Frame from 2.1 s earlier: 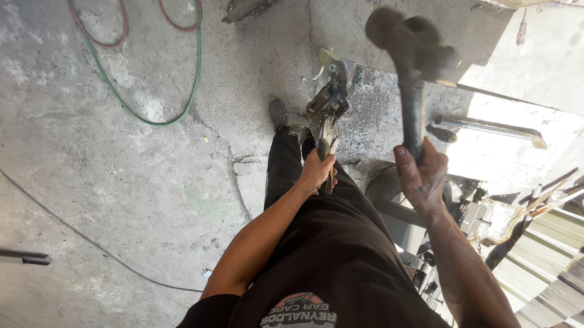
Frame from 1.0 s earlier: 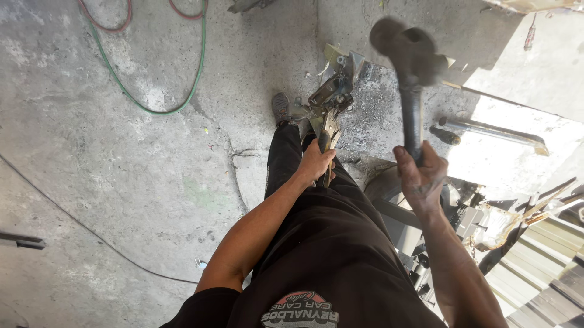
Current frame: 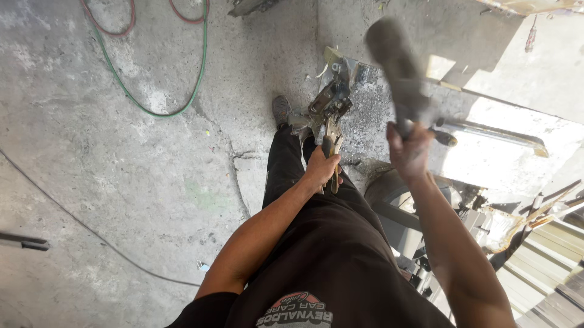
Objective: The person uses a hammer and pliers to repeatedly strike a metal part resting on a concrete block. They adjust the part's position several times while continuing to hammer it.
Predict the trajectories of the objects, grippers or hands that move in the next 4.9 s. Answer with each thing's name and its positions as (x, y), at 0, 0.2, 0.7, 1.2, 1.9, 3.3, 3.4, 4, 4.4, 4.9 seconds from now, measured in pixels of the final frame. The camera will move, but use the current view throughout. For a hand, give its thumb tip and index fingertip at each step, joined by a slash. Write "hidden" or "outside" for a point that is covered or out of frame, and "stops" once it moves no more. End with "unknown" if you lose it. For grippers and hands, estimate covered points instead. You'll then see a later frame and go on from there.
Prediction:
ball-peen hammer: (402, 87) (381, 86) (374, 86) (416, 64) (402, 54) (378, 96) (385, 89) (379, 98) (456, 122) (426, 82)
yellow-handled locking pliers: (330, 146) (331, 146) (334, 145) (340, 143) (339, 145) (337, 144) (335, 140) (335, 141) (327, 137) (326, 134)
left hand: (338, 154)/(332, 151) (340, 156)/(335, 152) (344, 154)/(336, 150) (347, 159)/(341, 149) (348, 155)/(339, 149) (346, 155)/(335, 146) (345, 156)/(335, 146) (341, 154)/(329, 143) (334, 153)/(322, 142) (331, 154)/(319, 143)
right hand: (391, 124)/(394, 137) (385, 126)/(393, 140) (382, 119)/(388, 131) (406, 128)/(408, 142) (400, 119)/(410, 131) (385, 136)/(392, 145) (390, 134)/(395, 145) (385, 139)/(391, 146) (407, 145)/(407, 151) (409, 141)/(414, 151)

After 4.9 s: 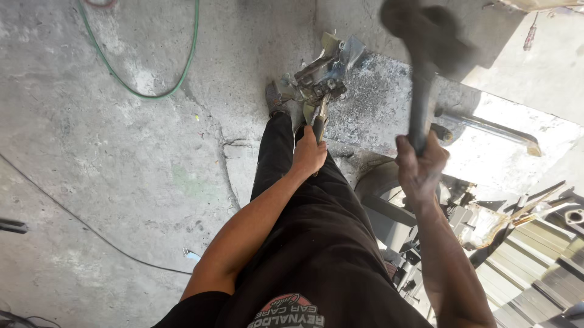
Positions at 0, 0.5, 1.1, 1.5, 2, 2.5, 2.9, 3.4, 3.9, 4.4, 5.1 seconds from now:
ball-peen hammer: (424, 73) (386, 74) (378, 87) (359, 95) (365, 99) (404, 99) (421, 78) (370, 81) (379, 74) (390, 93) (360, 94)
left hand: (323, 145)/(311, 133) (320, 136)/(307, 123) (316, 140)/(305, 130) (315, 141)/(305, 130) (312, 138)/(303, 127) (315, 148)/(303, 136) (321, 139)/(308, 130) (325, 140)/(311, 128) (326, 142)/(313, 128) (324, 142)/(313, 129) (319, 143)/(308, 130)
right hand: (404, 134)/(407, 144) (384, 128)/(392, 145) (383, 139)/(390, 152) (378, 137)/(383, 141) (387, 135)/(389, 140) (391, 136)/(399, 150) (403, 131)/(410, 146) (374, 123)/(378, 131) (376, 113)/(382, 124) (379, 127)/(381, 134) (369, 131)/(373, 139)

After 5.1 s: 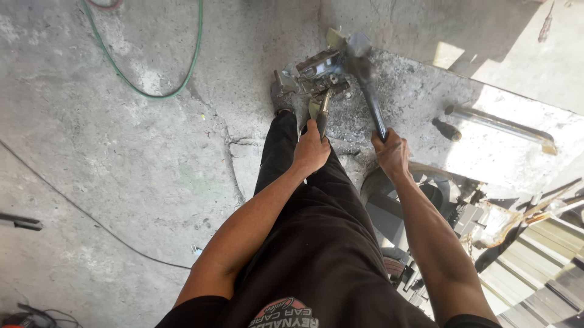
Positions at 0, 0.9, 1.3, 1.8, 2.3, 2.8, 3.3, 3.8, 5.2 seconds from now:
ball-peen hammer: (367, 91) (403, 70) (393, 68) (397, 61) (381, 70) (373, 76) (368, 89) (357, 88) (365, 152)
yellow-handled locking pliers: (322, 120) (325, 116) (324, 116) (317, 116) (318, 115) (314, 115) (316, 115) (309, 113) (285, 103)
bent metal bracket: (321, 69) (325, 69) (326, 69) (321, 71) (320, 69) (315, 69) (317, 69) (312, 69) (331, 76)
left hand: (325, 141)/(314, 128) (329, 134)/(322, 122) (325, 136)/(318, 121) (318, 137)/(307, 118) (318, 136)/(310, 126) (316, 135)/(307, 125) (320, 134)/(309, 121) (311, 133)/(302, 121) (286, 118)/(281, 114)
right hand: (376, 129)/(381, 137) (401, 126)/(411, 136) (401, 126)/(409, 137) (398, 116)/(409, 133) (384, 117)/(389, 128) (381, 116)/(391, 124) (376, 127)/(382, 134) (366, 128)/(375, 135) (345, 187)/(344, 196)

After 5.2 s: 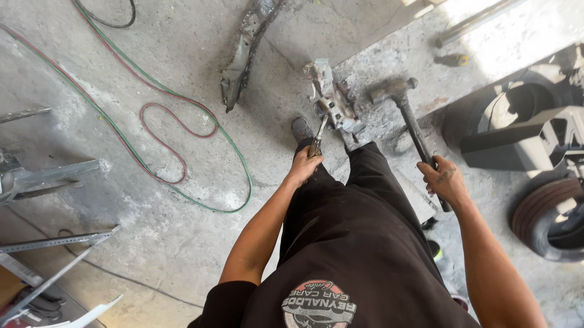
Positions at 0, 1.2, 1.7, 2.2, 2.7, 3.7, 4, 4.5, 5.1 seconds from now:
ball-peen hammer: (410, 123) (379, 124) (377, 122) (381, 123) (383, 128) (364, 129) (371, 139) (377, 140) (371, 139)
yellow-handled locking pliers: (317, 144) (293, 141) (289, 136) (298, 127) (333, 123) (298, 29) (310, 39) (303, 46) (295, 46)
bent metal bracket: (331, 97) (309, 92) (304, 88) (310, 90) (322, 84) (269, 99) (286, 106) (304, 119) (301, 112)
left hand: (326, 154)/(321, 154) (309, 151)/(304, 144) (302, 142)/(297, 136) (305, 138)/(291, 106) (319, 144)/(342, 115) (316, 32)/(309, 26) (326, 37)/(317, 35) (320, 40)/(314, 43) (311, 34)/(306, 37)
right hand: (419, 164)/(426, 170) (380, 168)/(381, 168) (380, 166)/(381, 164) (385, 166)/(387, 161) (382, 171)/(386, 165) (354, 172)/(357, 167) (359, 175)/(352, 174) (362, 168)/(356, 166) (349, 163)/(344, 161)

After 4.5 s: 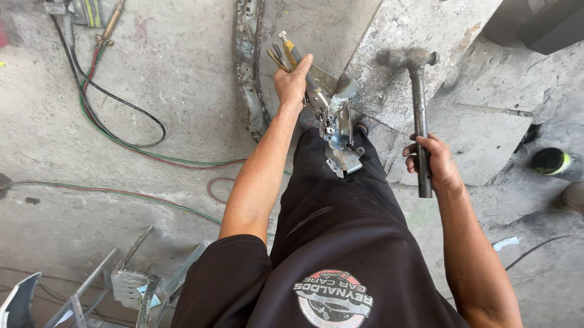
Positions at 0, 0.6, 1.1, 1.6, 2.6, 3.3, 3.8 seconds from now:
ball-peen hammer: (419, 100) (412, 102) (408, 113) (424, 200) (389, 169) (414, 171) (390, 147)
yellow-handled locking pliers: (298, 67) (292, 71) (301, 65) (405, 68) (383, 70) (386, 71) (396, 72)
bent metal bracket: (338, 126) (331, 121) (323, 127) (358, 123) (345, 127) (351, 128) (349, 122)
left hand: (310, 52)/(306, 57) (299, 52)/(296, 57) (314, 53)/(303, 49) (420, 78)/(402, 61) (398, 78)/(381, 69) (402, 75)/(388, 65) (405, 83)/(393, 67)
right hand: (420, 135)/(413, 136) (404, 138)/(398, 137) (398, 153)/(400, 157) (390, 236)/(392, 236) (364, 207)/(368, 209) (383, 200)/(385, 205) (366, 181)/(370, 184)

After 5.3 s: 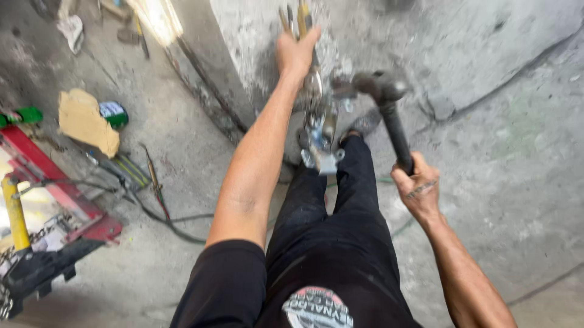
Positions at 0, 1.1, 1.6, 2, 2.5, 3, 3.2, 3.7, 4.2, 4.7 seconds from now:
ball-peen hammer: (391, 118) (435, 149) (376, 129) (361, 117) (371, 113) (391, 111) (394, 103) (370, 103) (479, 144) (413, 90)
bent metal bracket: (322, 118) (321, 118) (318, 117) (319, 115) (320, 110) (329, 108) (325, 107) (325, 106) (333, 103) (332, 104)
left hand: (321, 21)/(308, 24) (312, 28)/(294, 41) (316, 22)/(297, 28) (314, 50)/(299, 37) (315, 39)/(315, 44) (320, 40)/(318, 48) (317, 34)/(317, 42) (316, 38)/(314, 45) (318, 40)/(317, 48) (319, 41)/(320, 46)
right hand: (395, 166)/(400, 166) (408, 177)/(408, 183) (383, 167)/(396, 172) (372, 154)/(383, 156) (374, 153)/(386, 157) (410, 143)/(419, 140) (392, 146)/(404, 155) (387, 144)/(394, 151) (418, 166)/(418, 168) (412, 149)/(421, 156)

